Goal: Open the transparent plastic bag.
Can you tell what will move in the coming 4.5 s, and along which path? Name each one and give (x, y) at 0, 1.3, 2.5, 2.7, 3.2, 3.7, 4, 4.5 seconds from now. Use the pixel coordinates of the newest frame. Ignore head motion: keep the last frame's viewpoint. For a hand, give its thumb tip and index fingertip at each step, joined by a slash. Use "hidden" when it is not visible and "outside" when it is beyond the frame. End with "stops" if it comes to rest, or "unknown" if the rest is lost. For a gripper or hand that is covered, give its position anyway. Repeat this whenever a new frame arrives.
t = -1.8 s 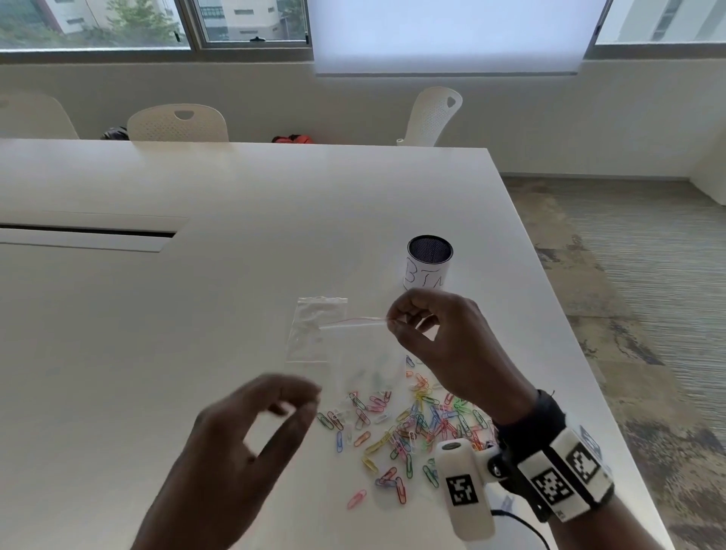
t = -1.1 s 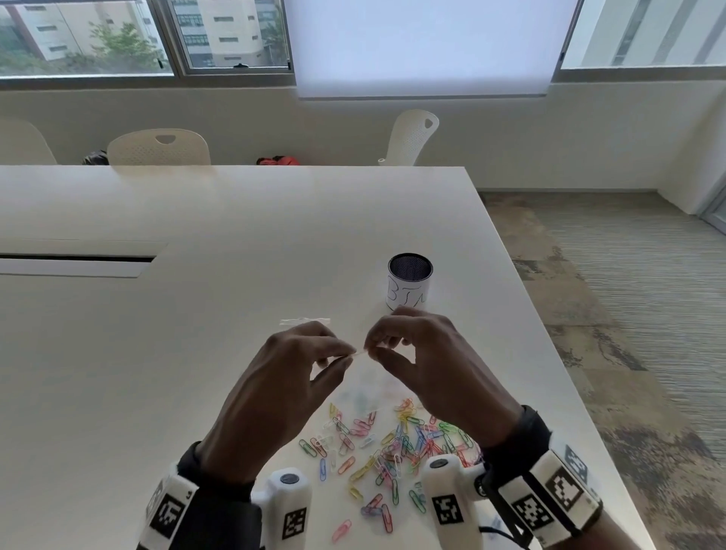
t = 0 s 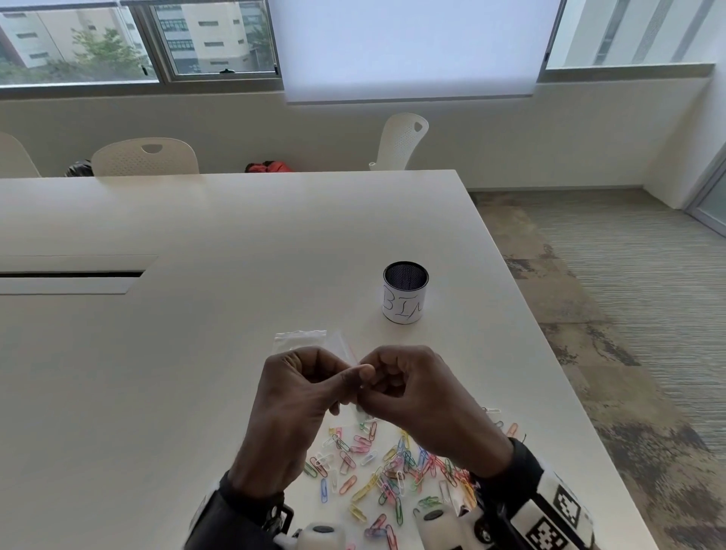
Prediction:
transparent zip plastic bag: (354, 380) (349, 345) (366, 370) (364, 380) (365, 370) (366, 359) (368, 366) (363, 385)
left hand: (370, 378)/(357, 386) (360, 369)/(361, 371) (364, 379)/(360, 382) (351, 382)/(351, 382) (352, 382)/(352, 376) (347, 380)/(348, 377) (392, 439)/(356, 346) (372, 428)/(358, 328)
right hand: (355, 393)/(357, 386) (360, 377)/(365, 382) (369, 373)/(373, 379) (381, 371)/(387, 375) (384, 386)/(391, 370) (392, 373)/(395, 365) (394, 359)/(399, 359) (374, 374)/(377, 347)

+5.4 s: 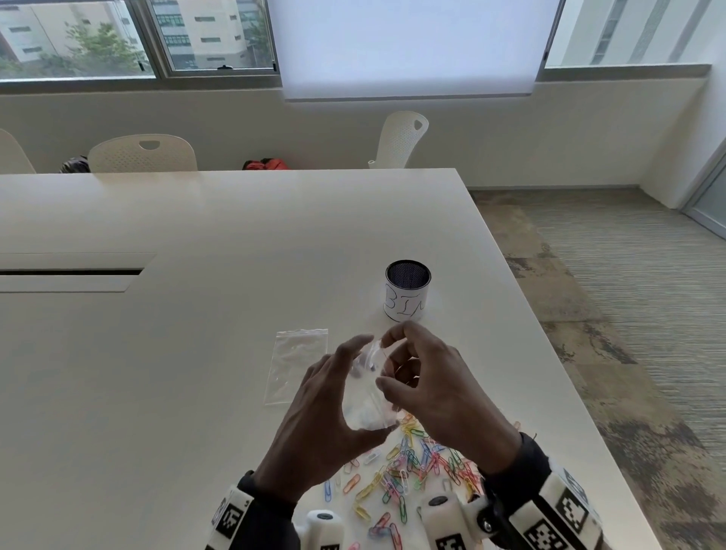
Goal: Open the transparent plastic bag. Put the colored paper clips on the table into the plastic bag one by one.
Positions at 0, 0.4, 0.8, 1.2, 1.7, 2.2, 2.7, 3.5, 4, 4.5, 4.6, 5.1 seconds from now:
transparent zip plastic bag: (368, 388) (354, 386) (291, 381) (292, 390) (304, 389) (312, 402) (329, 406) (352, 411) (354, 410) (360, 401) stops
small pinch of colored paper clips: hidden hidden hidden (362, 421) (364, 424) (370, 424) (354, 388) (361, 393) hidden hidden hidden hidden
left hand: (395, 434)/(371, 343) (365, 419)/(354, 367) (299, 415)/(289, 369) (299, 424)/(289, 379) (310, 422)/(300, 377) (321, 433)/(309, 389) (344, 436)/(325, 389) (365, 436)/(348, 396) (369, 441)/(349, 400) (369, 433)/(352, 392) (371, 434)/(352, 393) (373, 429)/(352, 387)
right hand: (381, 380)/(382, 347) (378, 361)/(386, 348) (374, 388)/(363, 376) (370, 406)/(354, 400) (359, 441)/(352, 420) (378, 413)/(376, 425) (359, 388)/(357, 382) (375, 392)/(366, 383) (452, 358)/(441, 355) (424, 391)/(415, 378) (412, 413)/(411, 367) (410, 398)/(402, 405)

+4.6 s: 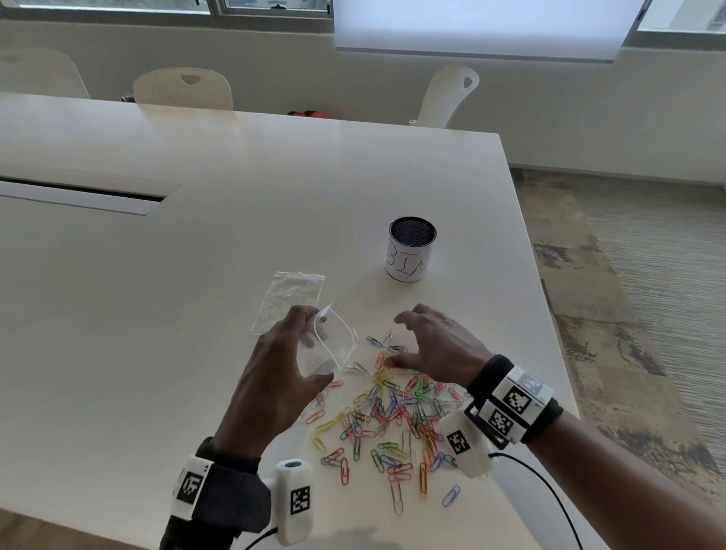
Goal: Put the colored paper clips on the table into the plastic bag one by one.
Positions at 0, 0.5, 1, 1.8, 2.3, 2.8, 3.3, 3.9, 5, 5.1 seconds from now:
transparent zip plastic bag: (329, 341) (331, 338) (338, 344) (332, 346) (325, 339) (290, 328) (274, 333) (279, 336) (311, 349) (312, 349)
small pinch of colored paper clips: (396, 348) (393, 348) (390, 348) (346, 331) hidden hidden hidden hidden hidden hidden
bunch of colored paper clips: hidden hidden hidden hidden hidden hidden hidden (348, 379) (345, 340) (337, 338)
left hand: (336, 373)/(322, 330) (340, 370)/(325, 326) (346, 376)/(334, 330) (347, 371)/(334, 324) (332, 364)/(321, 324) (300, 352)/(285, 317) (288, 356)/(267, 320) (292, 360)/(273, 323) (320, 374)/(309, 335) (323, 372)/(310, 334)
right hand: (385, 364)/(396, 322) (388, 350)/(379, 357) (392, 354)/(393, 350) (344, 327)/(338, 323) (375, 314)/(368, 310) (374, 343)/(358, 346) (309, 396)/(298, 367) (347, 398)/(331, 380) (347, 343)/(348, 336) (339, 339)/(341, 333)

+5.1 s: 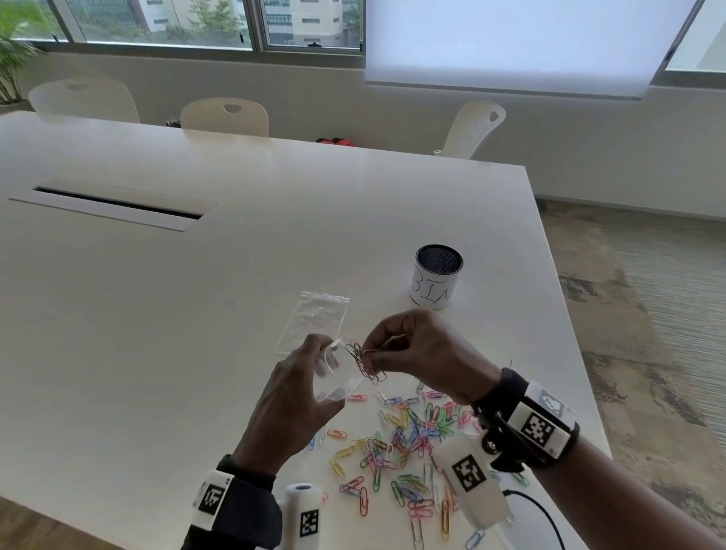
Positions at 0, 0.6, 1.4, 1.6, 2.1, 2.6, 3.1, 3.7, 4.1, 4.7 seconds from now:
transparent zip plastic bag: (337, 371) (336, 376) (269, 372) (271, 383) (280, 392) (300, 386) (313, 391) (321, 391) (327, 386) (338, 388)
bunch of colored paper clips: (364, 362) (338, 357) hidden hidden hidden hidden hidden hidden hidden hidden
small pinch of colored paper clips: hidden hidden hidden hidden hidden hidden (356, 366) (315, 369) hidden hidden
left hand: (346, 396)/(337, 356) (346, 397)/(336, 357) (283, 394)/(265, 358) (291, 402)/(266, 368) (294, 414)/(275, 378) (310, 409)/(295, 372) (326, 412)/(310, 375) (330, 412)/(317, 373) (340, 409)/(326, 368) (347, 415)/(337, 375)
right hand: (366, 364)/(367, 357) (349, 356)/(343, 348) (329, 395)/(318, 399) (300, 428)/(289, 415) (337, 453)/(319, 420) (355, 436)/(352, 440) (358, 374)/(354, 364) (329, 370)/(318, 363) (414, 374)/(410, 353) (446, 446)/(455, 376)

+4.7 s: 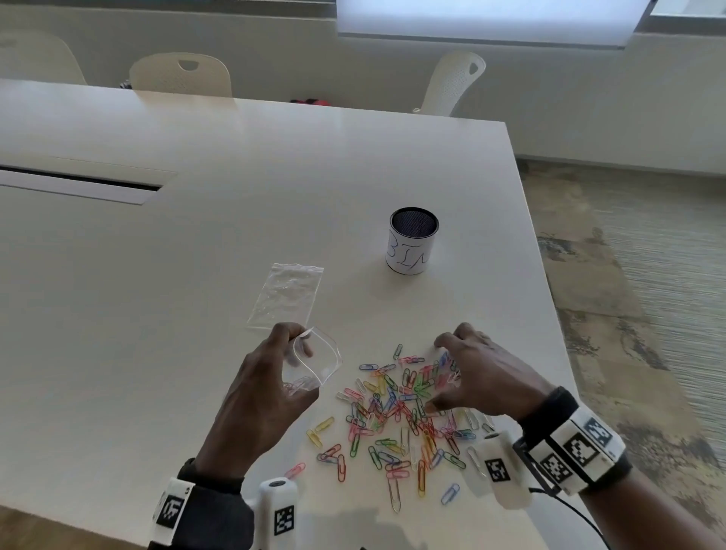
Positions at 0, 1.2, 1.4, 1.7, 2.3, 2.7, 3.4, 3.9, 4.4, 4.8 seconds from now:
bunch of colored paper clips: hidden (393, 347) (348, 342) (323, 353) hidden hidden hidden hidden hidden hidden
bunch of colored paper clips: hidden hidden hidden hidden hidden hidden (381, 386) (377, 397) (382, 363) (330, 354)
left hand: (322, 387)/(308, 348) (336, 395)/(320, 351) (334, 394)/(319, 350) (325, 392)/(320, 351) (329, 392)/(313, 349) stops
right hand: (422, 411)/(432, 342) (397, 360)/(393, 349) (353, 354)/(348, 343) (323, 359)/(316, 352) (384, 329)/(377, 324) (397, 345)/(383, 343) (378, 405)/(359, 373) (372, 388)/(374, 395) (388, 371)/(386, 365) (338, 354)/(337, 349)

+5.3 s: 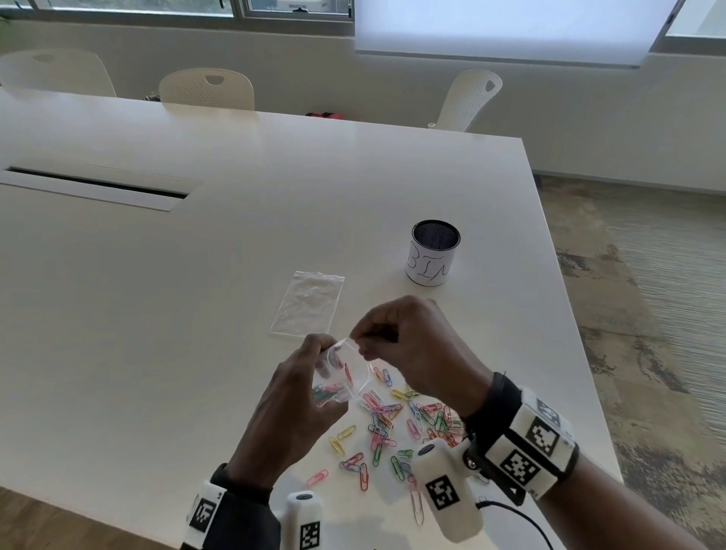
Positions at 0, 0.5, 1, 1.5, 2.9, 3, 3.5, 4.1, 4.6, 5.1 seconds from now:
transparent zip plastic bag: (341, 372) (340, 371) (337, 370) (336, 370) (321, 367) (312, 364) (298, 368) (299, 372) (306, 373) (318, 372)
pile of colored paper clips: (411, 433) (411, 433) (411, 433) (411, 433) (411, 433) (411, 433) (411, 433) (411, 433) (331, 441) (379, 427)
left hand: (351, 401)/(340, 358) (348, 401)/(338, 355) (349, 401)/(333, 353) (340, 400)/(331, 354) (334, 389)/(320, 352) (327, 383)/(310, 347) (316, 386)/(297, 352) (315, 393)/(301, 354) (310, 396)/(303, 361) (320, 392)/(316, 355)
right hand: (366, 343)/(360, 337) (416, 377)/(401, 382) (370, 456)/(359, 388) (368, 413)/(366, 416) (381, 338)/(375, 337) (392, 349)/(385, 348) (375, 405)/(359, 400) (311, 499)/(308, 479) (344, 474)/(335, 411) (376, 419)/(365, 429)

